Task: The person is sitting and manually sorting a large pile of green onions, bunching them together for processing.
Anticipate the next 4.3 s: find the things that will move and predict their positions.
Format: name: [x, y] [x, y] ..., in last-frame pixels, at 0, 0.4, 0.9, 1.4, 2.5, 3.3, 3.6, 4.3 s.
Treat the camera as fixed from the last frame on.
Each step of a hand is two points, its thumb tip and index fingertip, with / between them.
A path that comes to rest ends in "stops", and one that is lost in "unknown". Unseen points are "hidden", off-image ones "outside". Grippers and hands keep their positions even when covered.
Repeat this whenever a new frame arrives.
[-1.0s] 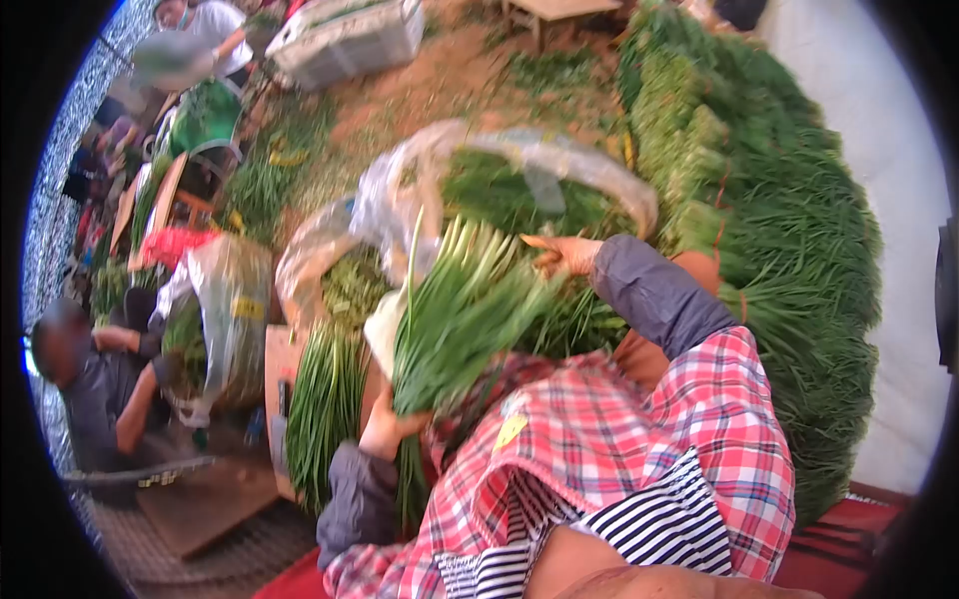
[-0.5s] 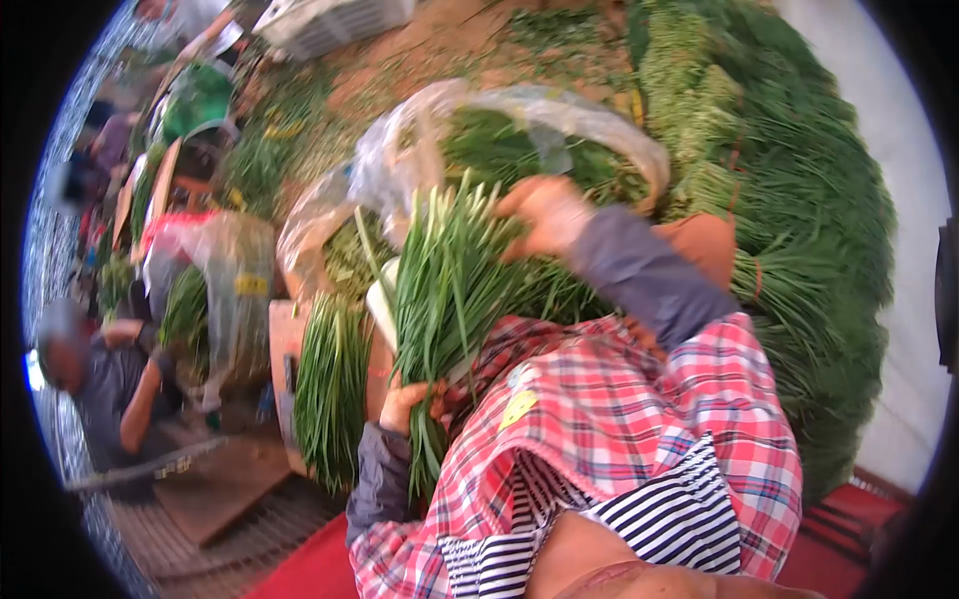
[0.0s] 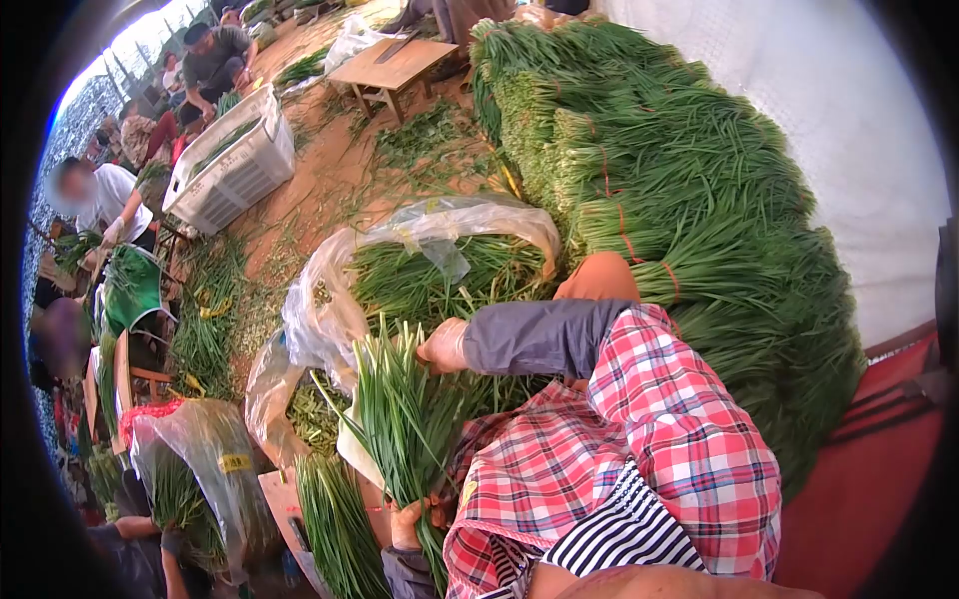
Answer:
bunch of green onions: [405, 427] [385, 428] [369, 429] [385, 426] [387, 452] [379, 455] [316, 480] [411, 389]
single green onion stalk: hidden hidden hidden hidden hidden [439, 282] [432, 291] [444, 340]
left hand: [419, 503]/[429, 498] [392, 505]/[413, 512] [393, 500]/[411, 498] [408, 497]/[420, 486] [410, 526]/[411, 504] [404, 527]/[390, 505] [368, 544]/[362, 525] [454, 455]/[464, 423]
right hand: [436, 372]/[428, 359] [482, 278]/[482, 259] [413, 334]/[415, 319] [412, 323]/[415, 327] [425, 332]/[416, 320] [480, 201]/[475, 202] [492, 193]/[489, 198] [419, 277]/[413, 280]

